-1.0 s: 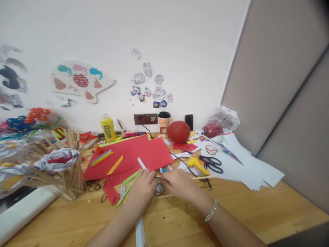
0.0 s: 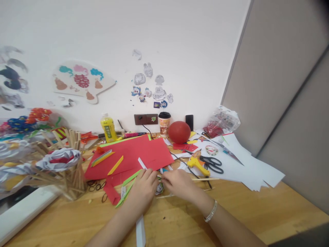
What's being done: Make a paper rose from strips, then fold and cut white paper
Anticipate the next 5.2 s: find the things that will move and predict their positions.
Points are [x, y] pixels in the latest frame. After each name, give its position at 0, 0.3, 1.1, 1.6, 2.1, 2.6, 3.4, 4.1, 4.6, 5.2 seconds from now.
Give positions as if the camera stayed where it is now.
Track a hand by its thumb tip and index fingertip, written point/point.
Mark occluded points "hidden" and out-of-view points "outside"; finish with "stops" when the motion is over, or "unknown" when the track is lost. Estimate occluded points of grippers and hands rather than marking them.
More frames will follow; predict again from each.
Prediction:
green and white paper rose: [159, 187] [159, 187] [160, 188] [160, 188] [158, 183] [160, 183] [160, 186] [158, 192] [158, 196] [158, 199]
long thin wooden stick: [196, 180] [196, 178] [196, 180] [196, 182] [198, 179] [198, 180] [194, 171] [194, 173] [192, 176] [193, 178]
left hand: [155, 180]/[156, 186] [155, 180]/[156, 184] [157, 182]/[158, 184] [157, 182]/[160, 184] [158, 184]/[156, 179] [161, 192]/[162, 172] [160, 180]/[165, 178] [156, 180]/[157, 187] [154, 184]/[156, 193] [157, 187]/[162, 189]
right hand: [164, 179]/[167, 183] [164, 181]/[167, 183] [163, 181]/[166, 184] [163, 181]/[164, 183] [167, 176]/[168, 178] [168, 172]/[166, 173] [162, 178]/[166, 182] [161, 181]/[165, 183] [164, 185]/[162, 184] [163, 186]/[164, 189]

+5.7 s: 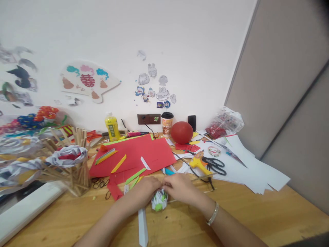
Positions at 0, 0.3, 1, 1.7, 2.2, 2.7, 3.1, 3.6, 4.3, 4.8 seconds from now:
green and white paper rose: [159, 200] [158, 196] [164, 181] [159, 179] [160, 180] [162, 186] [163, 186] [162, 184] [160, 189] [163, 189]
long thin wooden stick: [195, 180] [195, 179] [201, 178] [196, 168] [194, 169] [196, 171] [194, 169] [196, 171] [195, 174] [195, 176]
left hand: [161, 188]/[168, 192] [157, 188]/[165, 187] [166, 187]/[159, 177] [156, 186]/[161, 172] [157, 187]/[163, 174] [160, 178]/[164, 178] [164, 194]/[165, 173] [160, 187]/[167, 170] [159, 178]/[159, 184] [159, 181]/[160, 185]
right hand: [165, 187]/[165, 190] [163, 183]/[163, 185] [173, 166]/[173, 170] [167, 175]/[169, 177] [165, 176]/[168, 179] [163, 176]/[168, 179] [163, 179]/[169, 178] [165, 174]/[168, 178] [162, 178]/[168, 180] [164, 178]/[165, 180]

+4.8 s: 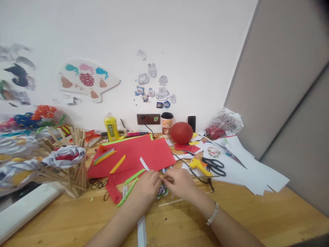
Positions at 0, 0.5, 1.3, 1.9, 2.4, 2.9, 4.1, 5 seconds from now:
green and white paper rose: [162, 190] [161, 197] [162, 193] [160, 195] [160, 193] [160, 182] [159, 177] [160, 178]
long thin wooden stick: [195, 177] [195, 176] [197, 180] [196, 180] [195, 178] [208, 195] [160, 168] [161, 168]
left hand: [158, 182]/[159, 186] [155, 184]/[159, 189] [157, 182]/[161, 186] [157, 184]/[158, 191] [157, 182]/[156, 188] [154, 176]/[155, 181] [151, 175]/[154, 170] [152, 175]/[157, 171]
right hand: [164, 179]/[165, 181] [164, 183]/[165, 184] [164, 182]/[165, 182] [165, 183]/[163, 184] [165, 182]/[165, 182] [169, 171]/[166, 173] [165, 169]/[158, 172] [165, 169]/[159, 171]

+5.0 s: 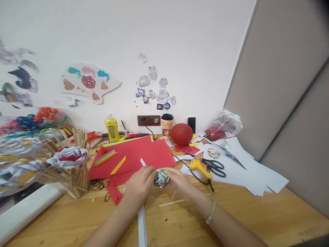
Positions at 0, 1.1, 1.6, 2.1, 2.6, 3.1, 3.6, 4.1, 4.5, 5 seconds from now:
green and white paper rose: [161, 178] [162, 170] [156, 172] [156, 176] [157, 180] [161, 187] [161, 186] [161, 187] [163, 187] [164, 190]
long thin wooden stick: [161, 169] hidden [171, 183] [164, 169] [206, 194] [195, 170] [194, 170] [196, 176] [196, 177] [196, 179]
left hand: [153, 176]/[157, 172] [161, 180]/[159, 163] [151, 179]/[156, 165] [150, 184]/[158, 169] [152, 187]/[162, 173] [157, 191]/[170, 177] [157, 192]/[169, 176] [155, 192]/[167, 177] [160, 182]/[162, 183] [160, 182]/[162, 185]
right hand: [165, 170]/[159, 172] [168, 167]/[162, 165] [174, 188]/[171, 185] [172, 171]/[167, 171] [166, 177]/[160, 174] [161, 180]/[169, 180] [163, 181]/[171, 176] [166, 180]/[167, 184] [164, 181]/[166, 182] [165, 181]/[165, 180]

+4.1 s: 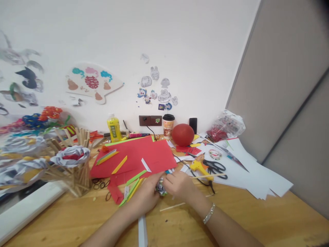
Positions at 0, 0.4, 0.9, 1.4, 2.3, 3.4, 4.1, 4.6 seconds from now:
green and white paper rose: [161, 187] [163, 187] [164, 191] [165, 190] [162, 201] [159, 176] [161, 177] [167, 168]
long thin wooden stick: [197, 177] [197, 179] [197, 180] [201, 182] [202, 187] [183, 158] [188, 172] [185, 171]
left hand: [155, 193]/[168, 177] [161, 182]/[163, 183] [160, 182]/[162, 186] [161, 184]/[165, 184] [160, 188]/[164, 194] [152, 172]/[156, 172] [153, 175]/[156, 173] [157, 179]/[156, 183]
right hand: [167, 180]/[168, 185] [165, 181]/[167, 182] [165, 182]/[165, 181] [167, 182]/[169, 183] [165, 189]/[165, 185] [161, 185]/[159, 171] [161, 186]/[158, 172] [171, 174]/[168, 161]

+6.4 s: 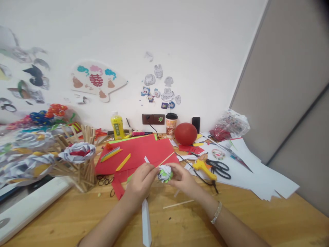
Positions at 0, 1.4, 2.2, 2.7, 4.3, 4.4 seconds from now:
left hand: [156, 175]/[161, 170] [157, 174]/[162, 173] [171, 185]/[161, 161] [168, 181]/[164, 167] [156, 170]/[166, 168] [155, 168]/[165, 167]
right hand: [166, 183]/[165, 167] [168, 185]/[163, 169] [164, 183]/[163, 166] [172, 174]/[168, 166] [166, 182]/[167, 185] [167, 179]/[167, 181]

